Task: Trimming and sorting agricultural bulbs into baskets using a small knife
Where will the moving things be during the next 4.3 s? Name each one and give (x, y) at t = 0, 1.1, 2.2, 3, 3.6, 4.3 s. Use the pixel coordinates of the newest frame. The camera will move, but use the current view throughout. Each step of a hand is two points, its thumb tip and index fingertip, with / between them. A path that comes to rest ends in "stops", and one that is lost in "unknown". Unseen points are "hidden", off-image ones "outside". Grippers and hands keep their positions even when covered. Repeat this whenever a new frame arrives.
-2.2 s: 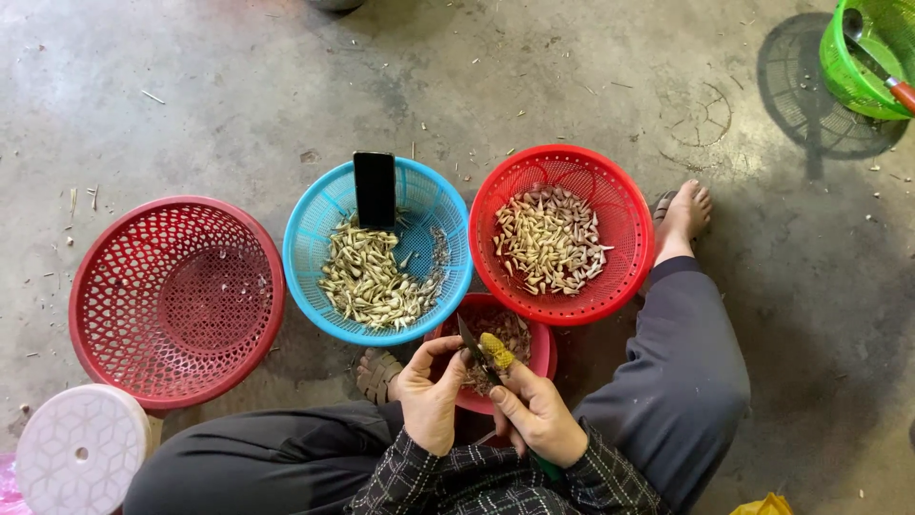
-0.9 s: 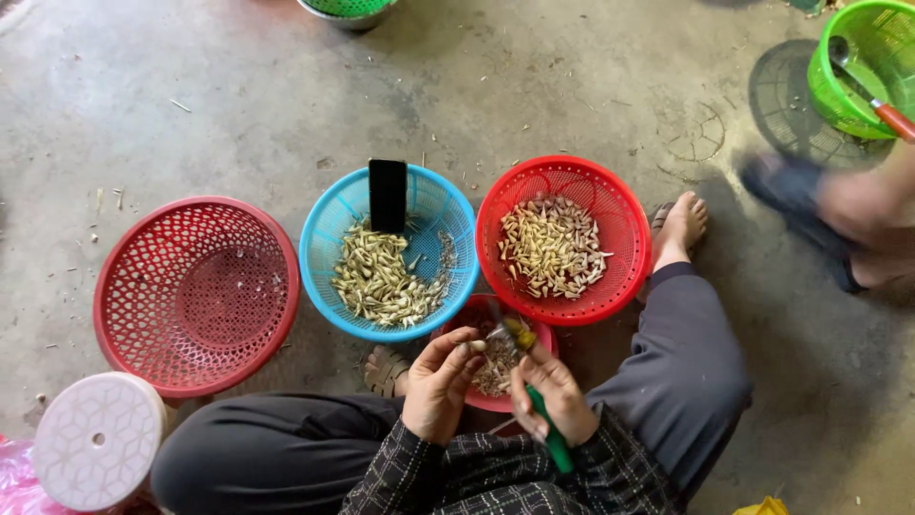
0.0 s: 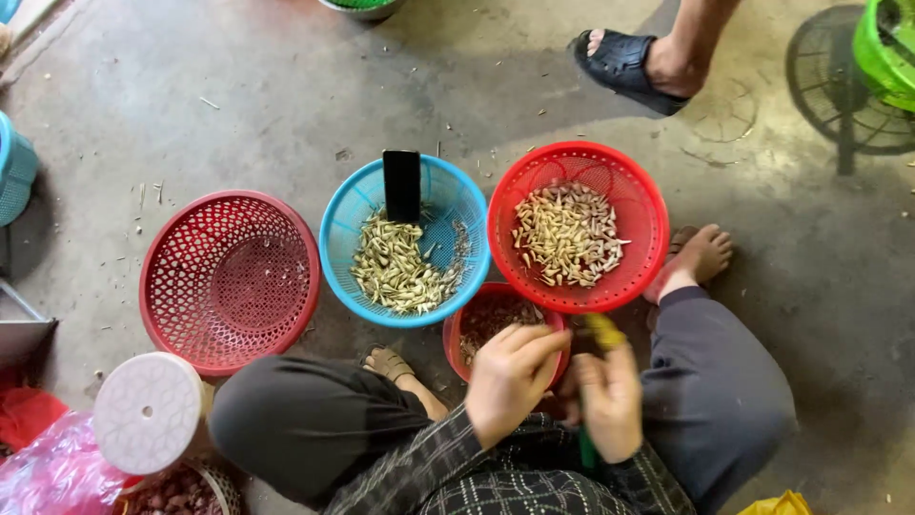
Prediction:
small knife with green handle: (582, 393) (538, 353) (512, 382) (513, 394) (511, 393) (490, 377)
small pale bulb: hidden (427, 268) (477, 340) (474, 337) (478, 340) (482, 335)
left hand: (551, 350)/(563, 327) (438, 275)/(436, 272) (469, 357)/(461, 344) (466, 351)/(466, 336) (460, 353)/(467, 339) (465, 355)/(447, 312)
right hand: (578, 367)/(591, 322) (533, 362)/(519, 315) (515, 376)/(488, 337) (503, 376)/(501, 323) (499, 380)/(495, 324) (490, 385)/(486, 344)

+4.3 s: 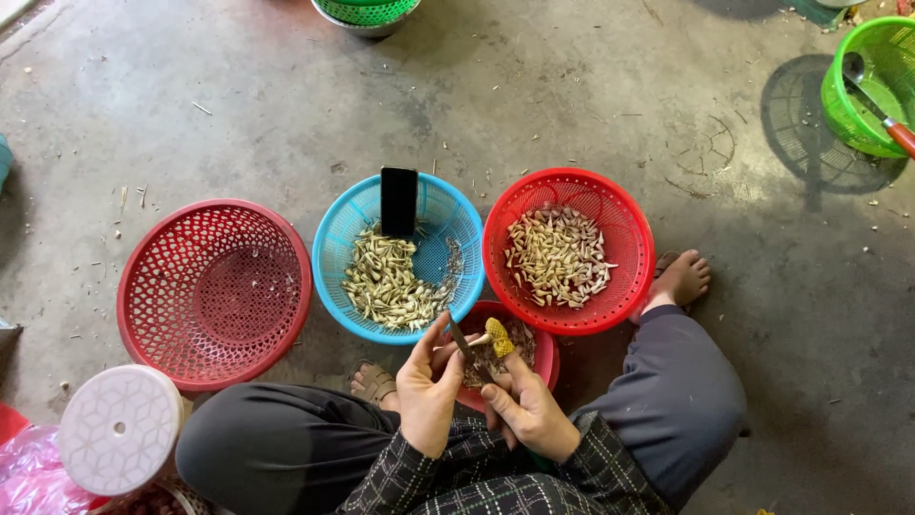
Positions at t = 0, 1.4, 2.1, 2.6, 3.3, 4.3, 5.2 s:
small knife with green handle: (488, 382) (495, 383) (490, 382) (494, 381) (498, 378) (508, 393) (500, 392)
left hand: (463, 360)/(446, 317) (457, 353)/(457, 343) (462, 369)/(461, 351) (461, 363)/(458, 345) (469, 364)/(464, 351) (462, 358)/(461, 343) (457, 352)/(457, 336)
right hand: (488, 390)/(484, 350) (492, 389)/(491, 332) (491, 392)/(493, 331) (493, 389)/(496, 329) (494, 383)/(485, 347) (504, 381)/(494, 333) (496, 382)/(479, 355)

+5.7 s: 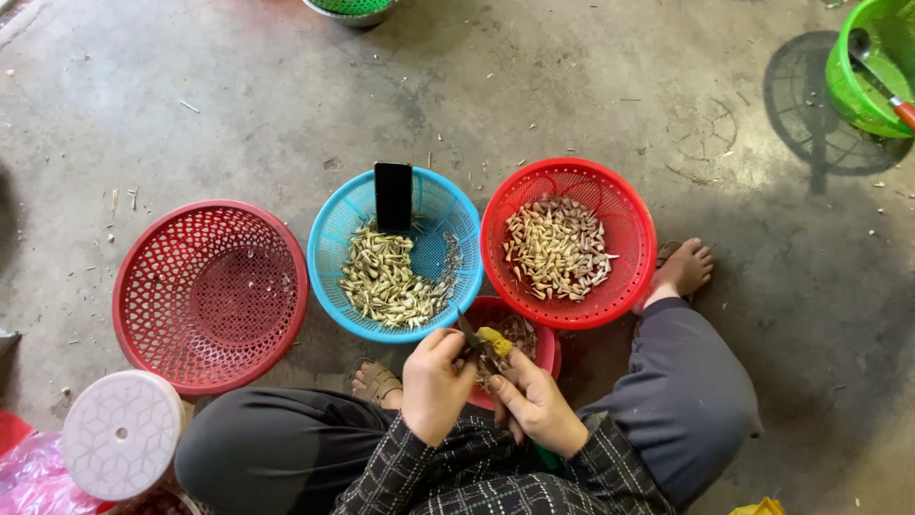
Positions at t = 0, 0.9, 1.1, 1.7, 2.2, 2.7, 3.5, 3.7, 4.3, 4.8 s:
small knife with green handle: (497, 378) (516, 363) (517, 368) (491, 373) (491, 377) (490, 376) (510, 387) (492, 378) (499, 390) (505, 391)
small pale bulb: hidden hidden (427, 268) (451, 337) (450, 346) (453, 352) (473, 342) stops
left hand: (474, 359)/(475, 339) (423, 293)/(418, 290) (432, 273)/(427, 268) (459, 345)/(456, 331) (463, 350)/(457, 339) (465, 356)/(460, 347) (458, 353)/(469, 339) (459, 353)/(469, 344) (458, 358)/(463, 337) (458, 355)/(462, 335)
right hand: (495, 383)/(487, 349) (514, 369)/(506, 338) (512, 362)/(502, 325) (487, 378)/(477, 333) (489, 381)/(478, 340) (488, 382)/(478, 342) (502, 373)/(486, 328) (490, 383)/(480, 337) (495, 382)/(479, 339) (500, 377)/(482, 341)

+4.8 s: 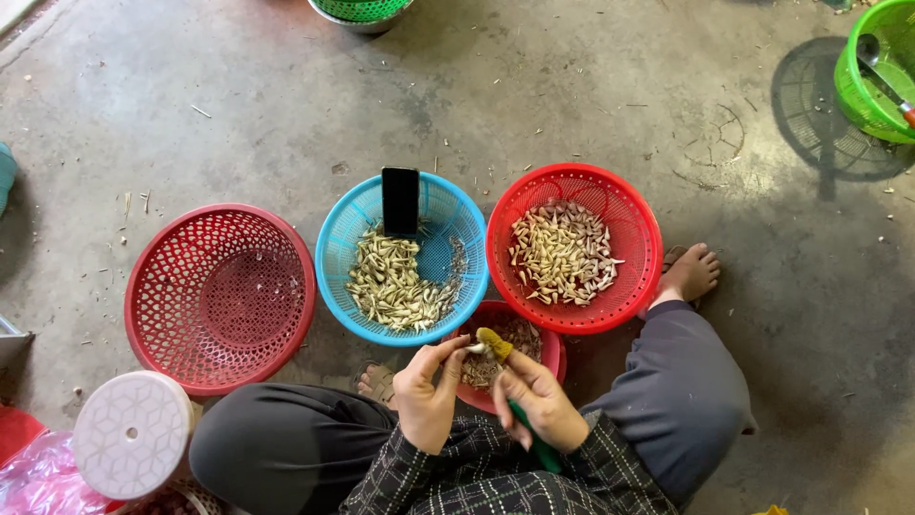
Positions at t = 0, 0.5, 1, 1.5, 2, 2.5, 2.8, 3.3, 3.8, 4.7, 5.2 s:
small knife with green handle: (509, 393) (504, 393) (513, 385) (514, 391) (515, 386) (496, 391) (497, 392) (501, 392) (540, 382) (507, 392) (500, 392)
left hand: (461, 357)/(465, 338) (458, 355)/(465, 342) (457, 353)/(461, 343) (457, 354)/(460, 342) (458, 354)/(460, 340) (462, 357)/(461, 339) (462, 357)/(461, 339) (467, 351)/(465, 339) (515, 346)/(513, 327) (414, 271)/(407, 274) (450, 338)/(453, 323)
right hand: (503, 380)/(486, 343) (499, 380)/(482, 340) (504, 370)/(491, 335) (505, 371)/(487, 329) (502, 366)/(492, 328) (496, 384)/(481, 351) (495, 385)/(490, 339) (493, 385)/(481, 346) (532, 357)/(536, 316) (494, 381)/(480, 344) (491, 387)/(478, 337)

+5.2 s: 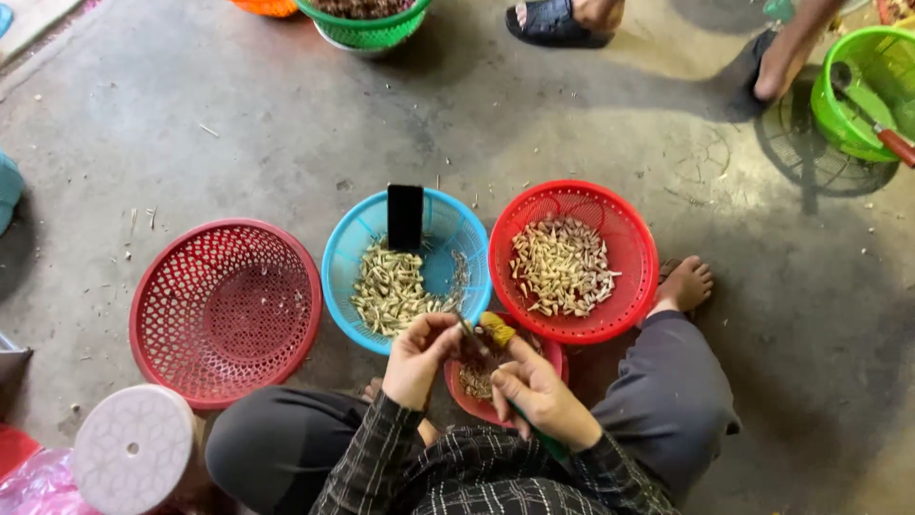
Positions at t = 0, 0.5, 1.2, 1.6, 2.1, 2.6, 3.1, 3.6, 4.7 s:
small pale bulb: (463, 329) (464, 345) (465, 345) (464, 347) (473, 355) (471, 349) (472, 344) stops
left hand: (454, 335)/(457, 321) (457, 357)/(458, 346) (457, 360)/(457, 350) (457, 363)/(455, 354) (464, 365)/(465, 355) (463, 362)/(464, 347) (453, 356)/(457, 345) (462, 361)/(460, 346) (463, 359)/(461, 339)
right hand: (495, 378)/(482, 333) (496, 393)/(478, 350) (496, 393)/(478, 349) (495, 393)/(476, 353) (500, 378)/(488, 340) (503, 375)/(484, 342) (492, 388)/(480, 346) (493, 390)/(479, 357) (496, 386)/(483, 344)

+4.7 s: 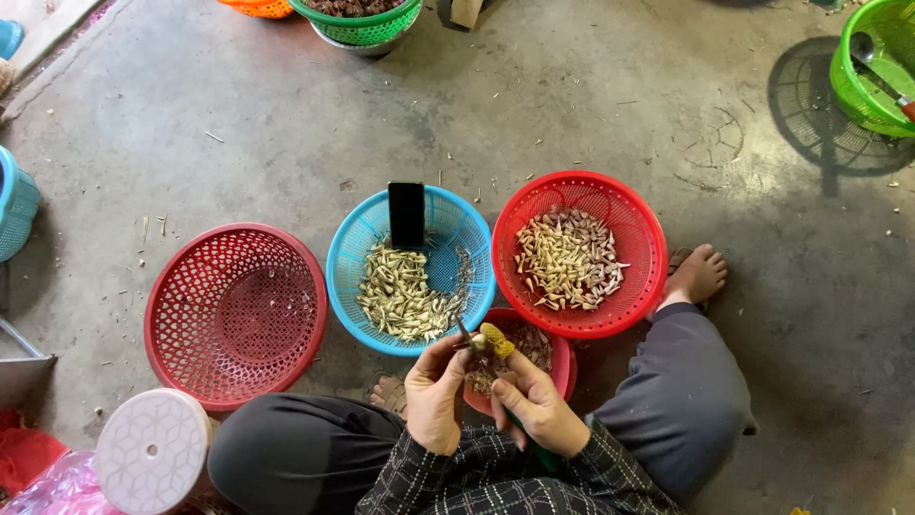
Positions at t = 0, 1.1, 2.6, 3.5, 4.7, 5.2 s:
small knife with green handle: (497, 391) (501, 385) (529, 383) (504, 387) (497, 388) (514, 389)
small pale bulb: hidden hidden hidden (427, 280) (470, 345) (478, 339)
left hand: (464, 358)/(462, 339) (468, 359)/(467, 336) (410, 296)/(410, 284) (416, 285)/(417, 275) (473, 357)/(476, 339) (470, 354)/(471, 335)
right hand: (497, 385)/(485, 342) (493, 375)/(477, 350) (520, 387)/(514, 340) (497, 376)/(484, 343) (498, 390)/(486, 356) (514, 374)/(498, 330)

